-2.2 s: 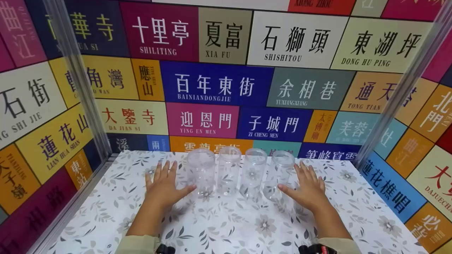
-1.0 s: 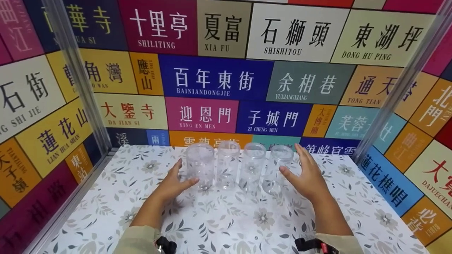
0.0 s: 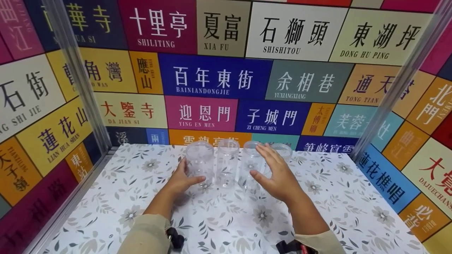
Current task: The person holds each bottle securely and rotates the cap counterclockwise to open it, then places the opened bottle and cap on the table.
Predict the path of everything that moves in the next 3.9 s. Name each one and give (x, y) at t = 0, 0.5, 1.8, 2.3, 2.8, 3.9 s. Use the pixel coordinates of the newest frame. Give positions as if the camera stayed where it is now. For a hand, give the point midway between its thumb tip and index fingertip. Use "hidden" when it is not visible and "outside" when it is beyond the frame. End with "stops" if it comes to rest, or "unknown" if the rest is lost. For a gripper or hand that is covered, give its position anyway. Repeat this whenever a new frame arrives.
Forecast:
wide clear plastic jar: (201, 169) (201, 169) (205, 174) (212, 176) (220, 175) (218, 174)
wide clear screw lid: (199, 150) (199, 150) (211, 158) (223, 161) (232, 163) (232, 163)
left hand: (200, 162) (201, 164) (207, 172) (214, 171) (224, 169) (226, 168)
right hand: (258, 155) (245, 157) (239, 159) stops

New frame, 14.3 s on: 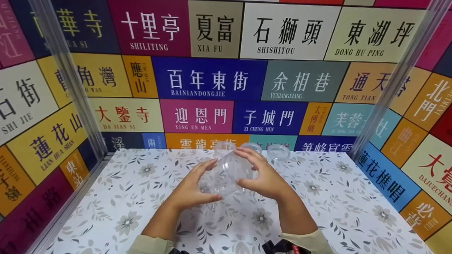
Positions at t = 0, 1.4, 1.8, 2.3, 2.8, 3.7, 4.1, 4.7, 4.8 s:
wide clear screw lid: (237, 169) (237, 169) (236, 169) (237, 169) (236, 169) (238, 169) (240, 169) (247, 159) (248, 159)
right hand: (240, 162) (239, 164) (241, 156) (239, 161) (240, 164) (239, 161) (239, 161) (245, 153) (246, 152)

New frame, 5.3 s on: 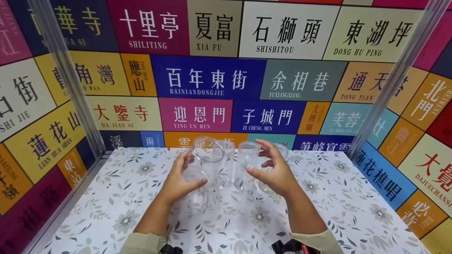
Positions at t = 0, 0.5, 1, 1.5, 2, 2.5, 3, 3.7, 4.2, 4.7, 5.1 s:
wide clear plastic jar: (200, 167) (179, 163) (158, 165) (151, 169) (148, 169) (148, 166) (149, 163) stops
wide clear screw lid: (257, 157) (276, 155) (303, 161) (310, 168) (305, 174) (301, 177) (299, 181) stops
left hand: (203, 160) (182, 158) (162, 160) (153, 162) (150, 164) (150, 162) (151, 160) (150, 160) stops
right hand: (256, 151) (280, 152) (305, 158) (316, 159) (311, 165) (305, 169) (302, 174) (302, 176) (303, 175) (304, 170) (304, 165)

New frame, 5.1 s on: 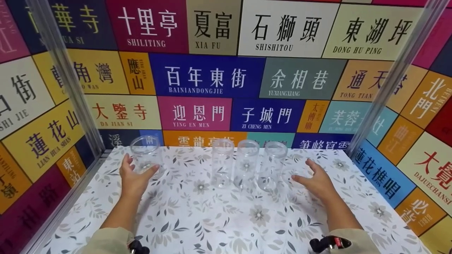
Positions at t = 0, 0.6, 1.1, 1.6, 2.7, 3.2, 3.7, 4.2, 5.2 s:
narrow clear capped bottle: (222, 164) (222, 164) (222, 164) (222, 164) (222, 164) (222, 163) (221, 163) (221, 163) (231, 164)
left hand: (147, 156) (169, 162) (191, 165) (205, 165) (222, 168) (225, 167) (226, 168) (227, 167) (232, 170)
right hand: (303, 164) (298, 159) (298, 155) (293, 150) (276, 146) (269, 148) (262, 149) (257, 150) (248, 145)

